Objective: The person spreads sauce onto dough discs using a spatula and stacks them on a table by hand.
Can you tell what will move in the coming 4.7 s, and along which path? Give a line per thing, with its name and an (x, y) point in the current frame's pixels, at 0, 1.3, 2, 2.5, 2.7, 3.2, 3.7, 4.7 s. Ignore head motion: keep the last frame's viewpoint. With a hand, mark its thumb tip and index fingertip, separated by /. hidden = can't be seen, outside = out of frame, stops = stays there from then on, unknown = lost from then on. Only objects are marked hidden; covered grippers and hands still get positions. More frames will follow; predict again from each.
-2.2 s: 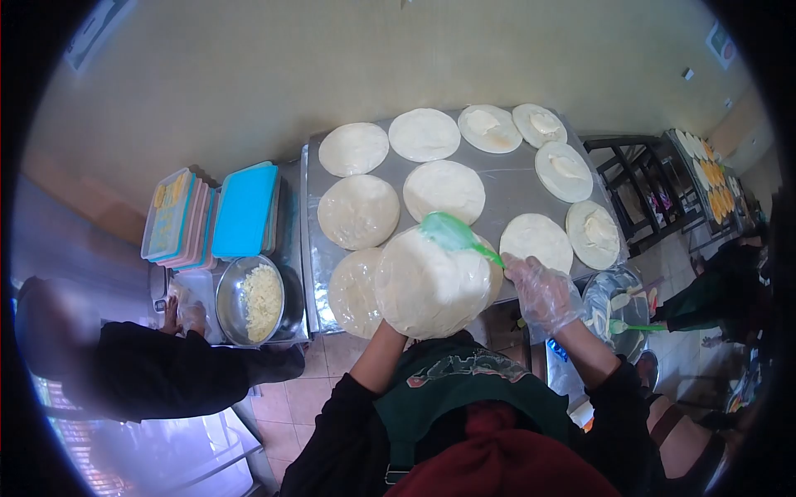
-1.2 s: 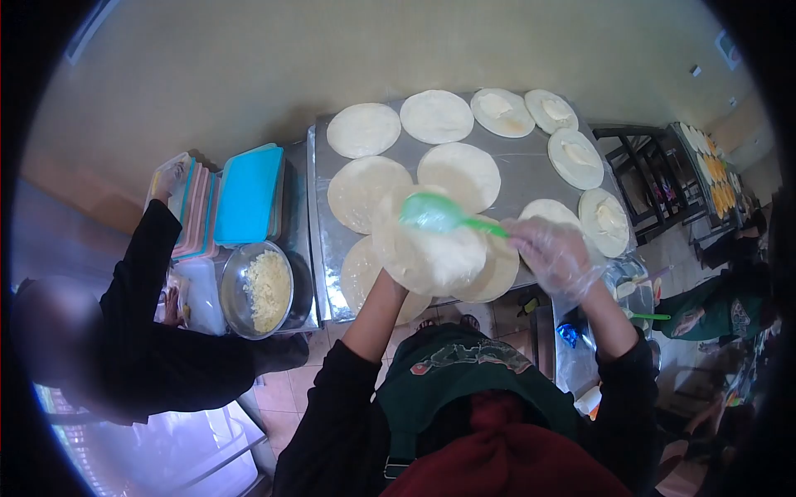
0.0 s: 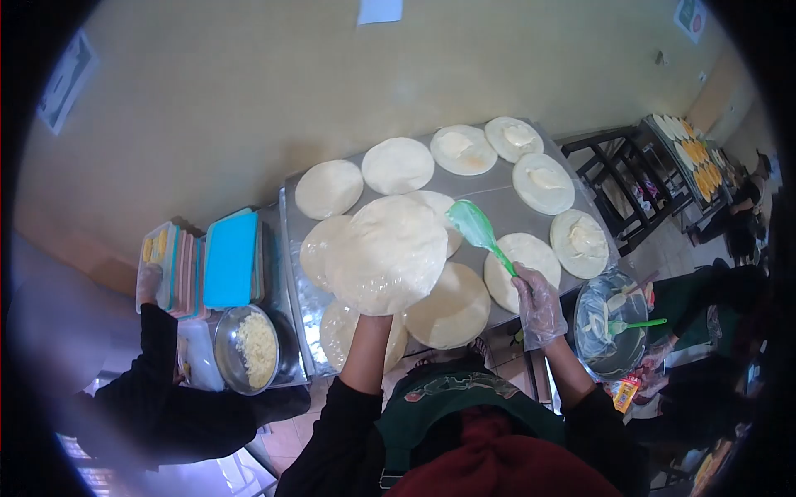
green plastic spatula: (484, 236) (594, 238) (607, 223) (562, 133) (563, 135) (581, 147) (589, 143) (619, 205)
dough disc with browned spot and sauce: (464, 149) (464, 149) (464, 149) (464, 149) (464, 149) (464, 149) (465, 148) (447, 148)
right hand: (516, 281)/(518, 266) (608, 275)/(609, 265) (607, 244)/(608, 243) (555, 154)/(560, 160) (558, 157)/(559, 162) (572, 164)/(576, 168) (578, 166)/(581, 171) (622, 233)/(624, 232)

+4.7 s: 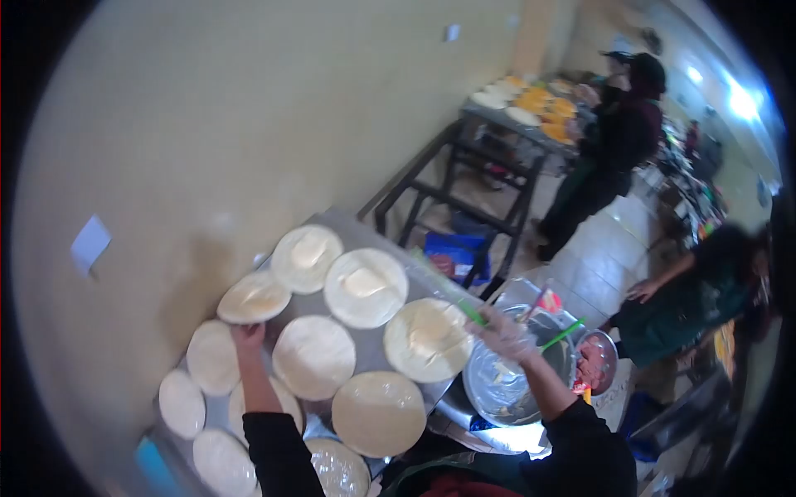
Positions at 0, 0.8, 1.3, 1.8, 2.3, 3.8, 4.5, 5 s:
green plastic spatula: (450, 288) (332, 428) outside outside (291, 472) (286, 440) (265, 467) (304, 443)
dough disc with browned spot and sauce: (254, 298) (251, 386) (236, 486) hidden hidden hidden hidden hidden
left hand: (257, 317)/(244, 303) (253, 419)/(238, 399) outside/(213, 492) unknown
right hand: (468, 325)/(473, 314) (395, 455)/(381, 439) outside outside (351, 489)/(336, 480) (350, 467)/(336, 450) (339, 482)/(310, 472) (370, 471)/(349, 464)

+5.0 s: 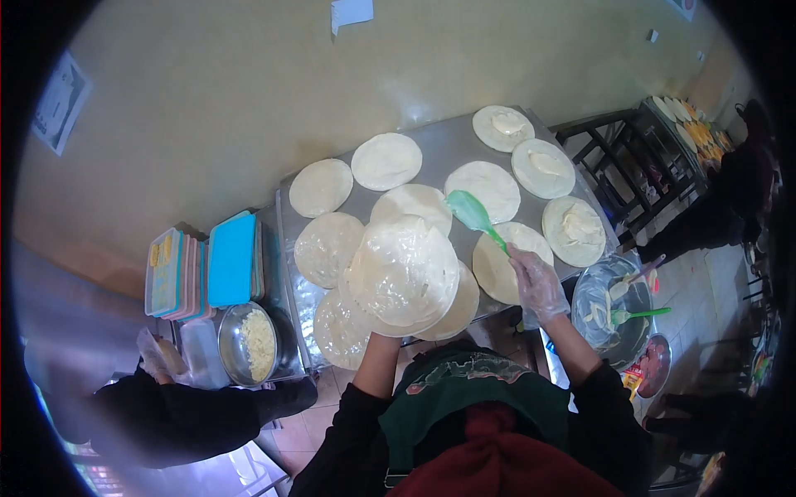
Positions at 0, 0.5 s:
green plastic spatula: (479, 220) (464, 249)
right hand: (513, 276)/(505, 256) (517, 285)/(512, 272)

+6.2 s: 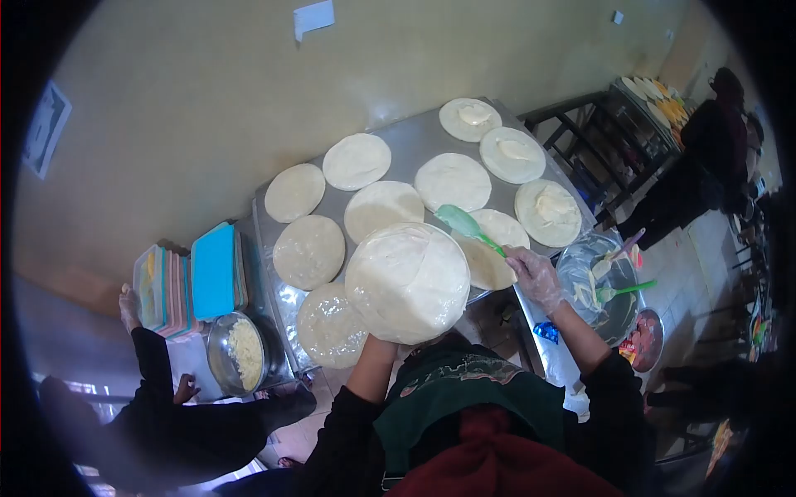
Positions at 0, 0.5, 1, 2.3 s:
green plastic spatula: (471, 230) (443, 224) (406, 215) (343, 258)
right hand: (509, 264)/(503, 255) (490, 247)/(484, 238) (467, 243)/(445, 225) (429, 251)/(391, 247)

